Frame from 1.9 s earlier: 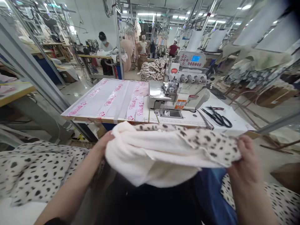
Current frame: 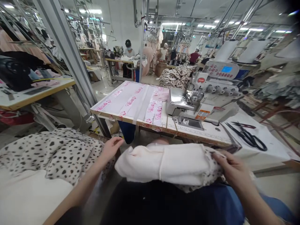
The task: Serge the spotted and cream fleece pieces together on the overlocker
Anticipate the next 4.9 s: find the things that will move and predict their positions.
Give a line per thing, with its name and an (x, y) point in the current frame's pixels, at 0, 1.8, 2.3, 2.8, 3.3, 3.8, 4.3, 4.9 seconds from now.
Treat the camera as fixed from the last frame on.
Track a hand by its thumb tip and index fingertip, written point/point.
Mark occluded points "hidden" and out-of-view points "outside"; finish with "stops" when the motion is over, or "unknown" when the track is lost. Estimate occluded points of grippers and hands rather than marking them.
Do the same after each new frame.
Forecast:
spotted and cream fleece piece: (169, 165) hidden hidden hidden hidden (142, 142) stops
smartphone: hidden hidden hidden (213, 172) (193, 171) (183, 167) stops
right hand: (212, 155)/(212, 155) (157, 148)/(154, 148) (205, 165)/(206, 163) (218, 170)/(217, 169) (197, 195)/(191, 188) (190, 190)/(187, 182) (195, 190)/(192, 182) (194, 189)/(192, 182)

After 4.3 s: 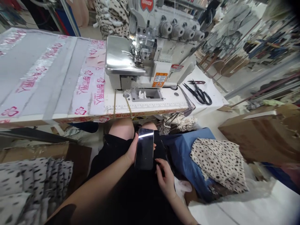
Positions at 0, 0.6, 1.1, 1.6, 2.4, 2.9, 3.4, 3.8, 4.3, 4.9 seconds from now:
right hand: (159, 167)/(156, 161) (158, 166)/(156, 159) (158, 165)/(156, 159) (157, 164)/(155, 159) (157, 163)/(154, 159) (156, 163)/(154, 159) (156, 163)/(153, 159) (156, 163)/(153, 159) (155, 160)/(152, 158) (148, 163)/(150, 148)

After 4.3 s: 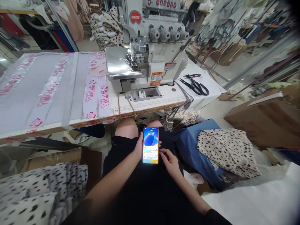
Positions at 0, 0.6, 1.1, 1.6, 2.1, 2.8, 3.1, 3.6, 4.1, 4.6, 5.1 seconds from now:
right hand: (162, 153)/(159, 151) (155, 156)/(156, 143) (160, 141)/(156, 146) (156, 147)/(155, 146) (153, 146)/(154, 146) (154, 149)/(155, 148) (154, 154)/(155, 148) (149, 150)/(152, 144) (146, 147)/(153, 141) (151, 142)/(152, 142) (150, 142)/(153, 141)

